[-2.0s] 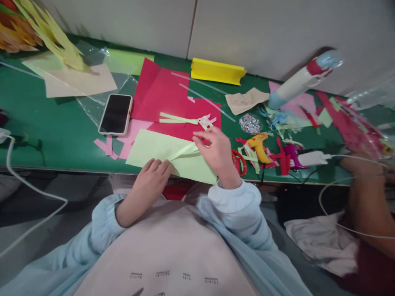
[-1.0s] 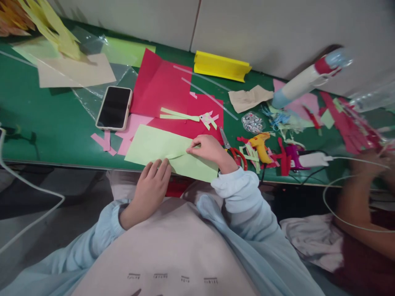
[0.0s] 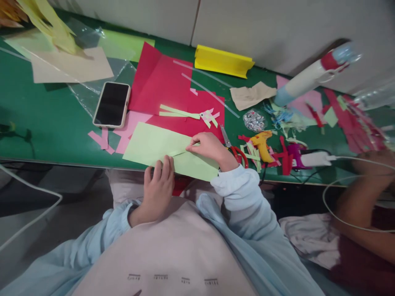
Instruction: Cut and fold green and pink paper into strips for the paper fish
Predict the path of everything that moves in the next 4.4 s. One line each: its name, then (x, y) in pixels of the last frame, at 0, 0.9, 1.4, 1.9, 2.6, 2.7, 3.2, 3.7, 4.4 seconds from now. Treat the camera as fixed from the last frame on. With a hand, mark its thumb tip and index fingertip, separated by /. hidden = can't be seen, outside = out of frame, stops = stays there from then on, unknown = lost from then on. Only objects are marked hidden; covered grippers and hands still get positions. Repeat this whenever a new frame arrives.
light green paper strip: (177, 152) (176, 153) (179, 152) (182, 151) (191, 147) (193, 146) (199, 144) (201, 143) (196, 145)
left hand: (169, 177)/(174, 157) (169, 180)/(175, 159) (178, 173)/(177, 155) (180, 167)/(180, 154) (185, 162)/(182, 156) (185, 161)/(186, 151) (190, 159)/(194, 147) (191, 157)/(196, 147) (187, 161)/(190, 150)
right hand: (187, 148)/(190, 150) (186, 148)/(190, 149) (189, 147)/(194, 149) (189, 148)/(194, 149) (196, 144)/(197, 141) (198, 143)/(200, 140) (204, 143)/(204, 142) (206, 139)/(206, 142) (208, 144)/(198, 139)

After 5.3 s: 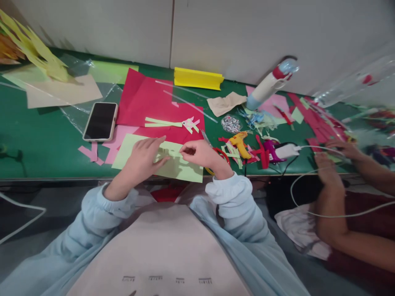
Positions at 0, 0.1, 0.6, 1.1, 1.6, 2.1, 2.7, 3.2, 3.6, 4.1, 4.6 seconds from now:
light green paper strip: (170, 155) (173, 155) (163, 168) (166, 167) (173, 161) (173, 160) (168, 155) (158, 163) (159, 162) (166, 158) (173, 147)
left hand: (168, 156)/(166, 141) (171, 160)/(171, 151) (176, 163)/(172, 170) (180, 163)/(175, 170) (170, 169)/(167, 174) (168, 169)/(166, 175) (163, 161)/(157, 171) (166, 167)/(151, 176) (160, 161)/(150, 176) (164, 154)/(165, 162) (163, 145)/(159, 149)
right hand: (183, 156)/(180, 156) (182, 159)/(178, 159) (174, 154)/(176, 156) (173, 152)/(178, 159) (189, 144)/(194, 152) (190, 146)/(194, 150) (180, 152)/(177, 143) (162, 166)/(159, 165) (165, 161)/(164, 158) (171, 154)/(172, 152) (180, 146)/(181, 143)

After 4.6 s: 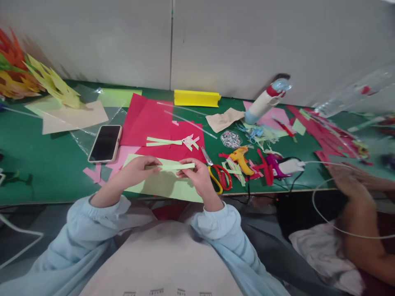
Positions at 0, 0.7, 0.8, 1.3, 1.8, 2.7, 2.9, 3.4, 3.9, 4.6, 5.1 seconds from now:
light green paper strip: (173, 166) (163, 140) stops
light green paper sheet: (162, 179) (162, 179) (162, 179) (160, 176) (160, 182) (203, 132) (209, 129) (203, 129) (197, 129) stops
red paper sheet: (169, 152) (169, 152) (169, 152) (169, 152) (169, 152) (169, 152) (169, 152) (169, 152) (159, 151) (156, 143) (155, 147)
large pink paper sheet: (121, 158) (121, 158) (121, 158) (121, 158) (121, 158) (121, 158) (121, 158) (121, 158) (121, 158) (148, 166) (149, 175)
left hand: (163, 166)/(159, 169) (157, 156)/(157, 150) (162, 180)/(166, 166) (157, 191)/(168, 184) (157, 196)/(170, 189) (148, 184)/(154, 179) (160, 195)/(164, 186) (156, 192)/(161, 187) (133, 158)/(135, 158) (122, 143)/(124, 140) (119, 148)/(123, 146)
right hand: (179, 167)/(181, 163) (191, 163)/(190, 162) (192, 165)/(190, 164) (203, 174)/(204, 186) (198, 183)/(199, 189) (225, 155)/(226, 157) (221, 147)/(223, 151) (212, 142)/(212, 146) (174, 178)/(174, 174) (143, 189)/(147, 175) (178, 190)/(174, 191)

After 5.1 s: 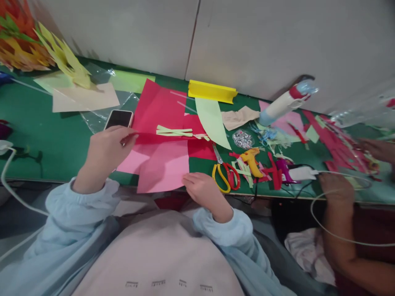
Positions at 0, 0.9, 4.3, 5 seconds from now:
red paper sheet: (169, 137) (167, 142) hidden (182, 150)
large pink paper sheet: (164, 166) (191, 183) (190, 185) (180, 200)
left hand: (133, 135)/(136, 133) (128, 142)/(128, 140) unknown
right hand: (186, 184)/(182, 184) (228, 192)/(216, 192) (230, 185)/(229, 175) (233, 188)/(229, 176)

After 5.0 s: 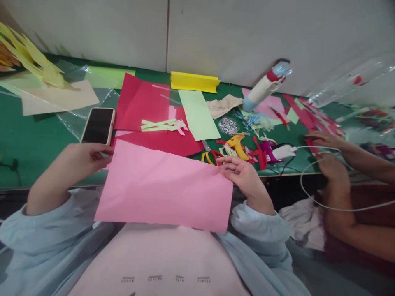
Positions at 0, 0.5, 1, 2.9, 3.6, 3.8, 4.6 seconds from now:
large pink paper sheet: (167, 187) (166, 186) (167, 153) (158, 149) (149, 144) stops
scissors with yellow and red handles: (209, 151) (209, 151) (209, 151) (208, 170) (194, 176) (192, 176) (190, 174)
left hand: (109, 158)/(112, 153) (113, 157)/(111, 160) (139, 166)/(142, 164) (144, 158)/(142, 158) (131, 161)/(130, 157) stops
right hand: (219, 171)/(216, 161) (216, 170)/(213, 161) (193, 171)/(193, 161) (204, 182)/(205, 170) (196, 185)/(187, 179) (194, 185)/(185, 180) (192, 182)/(183, 178)

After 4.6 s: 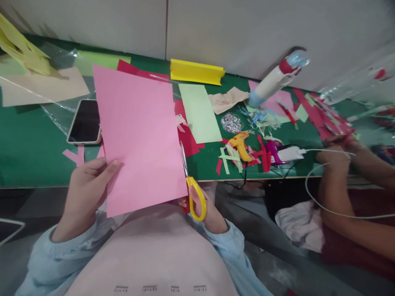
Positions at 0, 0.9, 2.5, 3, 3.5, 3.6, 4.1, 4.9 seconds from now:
large pink paper sheet: (141, 142) (139, 140) hidden (146, 160) (144, 160) (143, 161) (156, 165) (155, 169)
scissors with yellow and red handles: (187, 177) (185, 177) (195, 171) (218, 154) (212, 146) stops
right hand: (189, 186)/(180, 180) (184, 187)/(180, 179) (192, 181)/(191, 171) (217, 166)/(225, 153) (203, 153)/(202, 158) (196, 157)/(196, 161) (201, 154)/(198, 154) (195, 151)/(193, 148)

